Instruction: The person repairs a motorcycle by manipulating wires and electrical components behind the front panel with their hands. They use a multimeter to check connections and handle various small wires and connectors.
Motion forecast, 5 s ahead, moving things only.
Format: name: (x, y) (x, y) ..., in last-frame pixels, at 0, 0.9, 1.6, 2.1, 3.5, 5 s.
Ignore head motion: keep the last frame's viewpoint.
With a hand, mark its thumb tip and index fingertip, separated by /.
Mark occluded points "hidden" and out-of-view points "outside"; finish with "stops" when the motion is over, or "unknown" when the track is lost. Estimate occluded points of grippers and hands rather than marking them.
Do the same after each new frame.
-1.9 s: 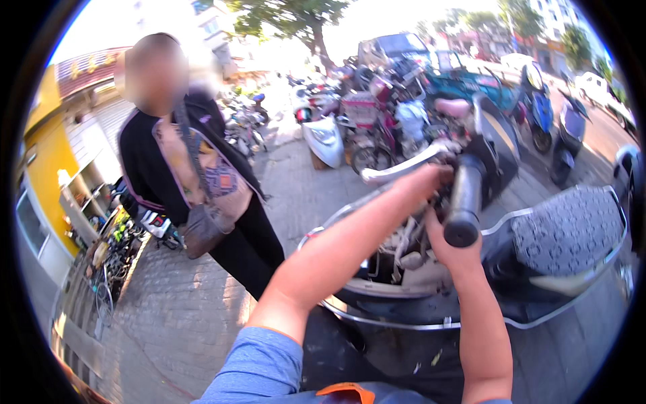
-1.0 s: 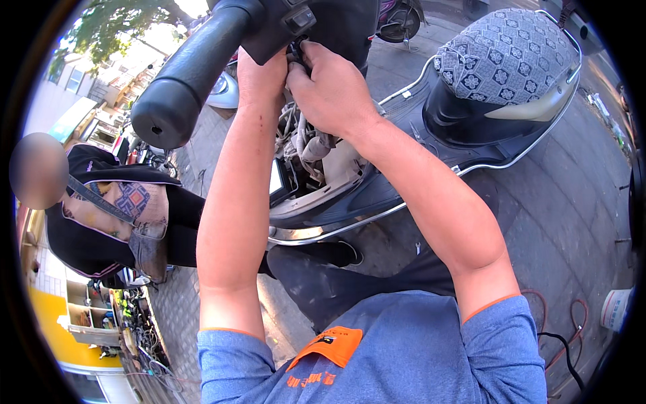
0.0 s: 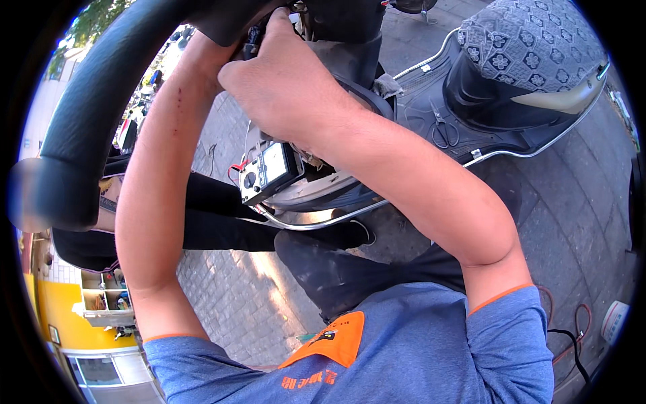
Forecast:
black taped wire bundle with connectors: (253, 40) (293, 42) (323, 45) (326, 38) (326, 23) (339, 30)
left hand: (235, 6)/(251, 3) (271, 3)/(281, 7) (313, 6)/outside (312, 13)/outside (175, 241)/(203, 254) (284, 243)/(284, 253)
right hand: (241, 84)/(292, 23) (282, 63)/(296, 30) (320, 65)/(315, 30) (322, 65)/(319, 38) (325, 51)/(328, 10) (319, 87)/(346, 44)

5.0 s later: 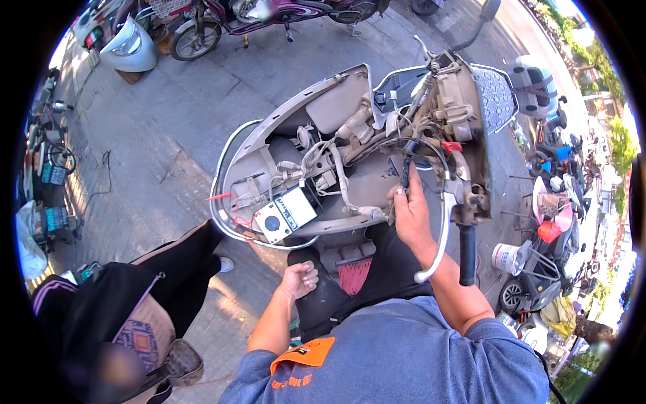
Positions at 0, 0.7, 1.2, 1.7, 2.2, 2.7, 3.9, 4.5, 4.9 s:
black taped wire bundle with connectors: (410, 154) (403, 156) (398, 155) (390, 156) (393, 149) (397, 150) (394, 138) (391, 141) (387, 148)
left hand: (306, 265)/(305, 272) (395, 136)/(398, 120) (396, 157)/(395, 145) (388, 161)/(380, 149) (385, 157)/(389, 139) (386, 153)/(397, 133) (393, 129)/(392, 118) (392, 138)/(393, 123) (394, 135)/(384, 120)
right hand: (400, 192)/(410, 163) (390, 190)/(400, 165) (397, 166)/(390, 165) (396, 154)/(391, 158) (391, 162)/(388, 155) (392, 161)/(388, 153) (396, 155)/(394, 138) (387, 157)/(387, 146) (387, 150)/(380, 147)

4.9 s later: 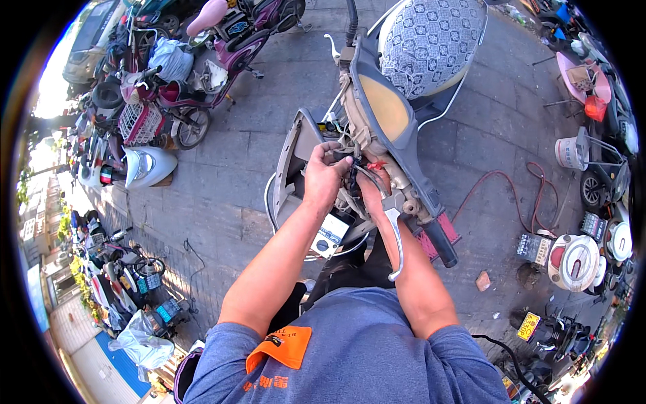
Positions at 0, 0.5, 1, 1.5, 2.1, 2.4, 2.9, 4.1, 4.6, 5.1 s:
left hand: (351, 158)/(339, 146) (350, 150)/(350, 148) (355, 149)/(353, 151) (355, 160)/(356, 156) (360, 174)/(352, 159) (360, 172)/(353, 160) (357, 173)/(352, 158) (371, 162)/(359, 151) (357, 150)/(355, 154) (348, 161)/(341, 148)
right hand: (357, 167)/(351, 167) (359, 163)/(355, 157) (359, 165)/(356, 164) (359, 172)/(359, 163) (364, 167)/(363, 160) (366, 171)/(366, 164) (371, 178)/(375, 165) (359, 176)/(363, 164) (350, 174)/(356, 169) (359, 171)/(358, 161)

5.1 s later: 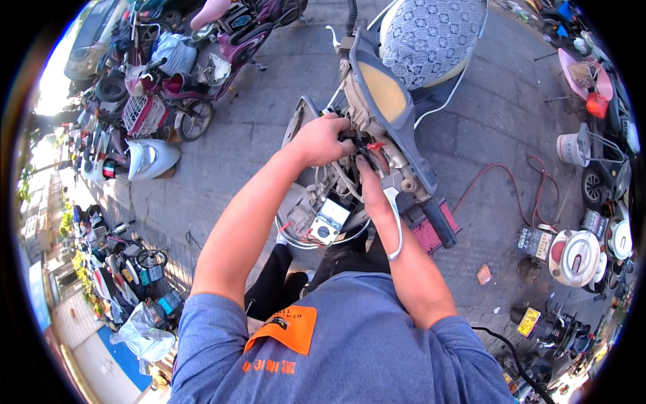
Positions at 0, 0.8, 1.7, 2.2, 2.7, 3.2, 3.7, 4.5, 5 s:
black taped wire bundle with connectors: (358, 147) (358, 146) (358, 146) (372, 157) (380, 147) (385, 153) (376, 153) (373, 157) (369, 156)
left hand: (348, 146)/(341, 134) (351, 137)/(348, 130) (353, 136)/(344, 127) (367, 138)/(362, 139) (364, 137)/(361, 136) (374, 136)/(371, 129) (378, 145)/(375, 139) (373, 141)/(380, 136) (374, 143)/(371, 142)
right hand: (359, 156)/(358, 147) (365, 159)/(363, 153) (362, 158)/(365, 149) (369, 151)/(368, 146) (379, 151)/(384, 143) (376, 151)/(369, 145) (376, 151)/(381, 149) (362, 155)/(367, 149) (362, 161)/(366, 153)

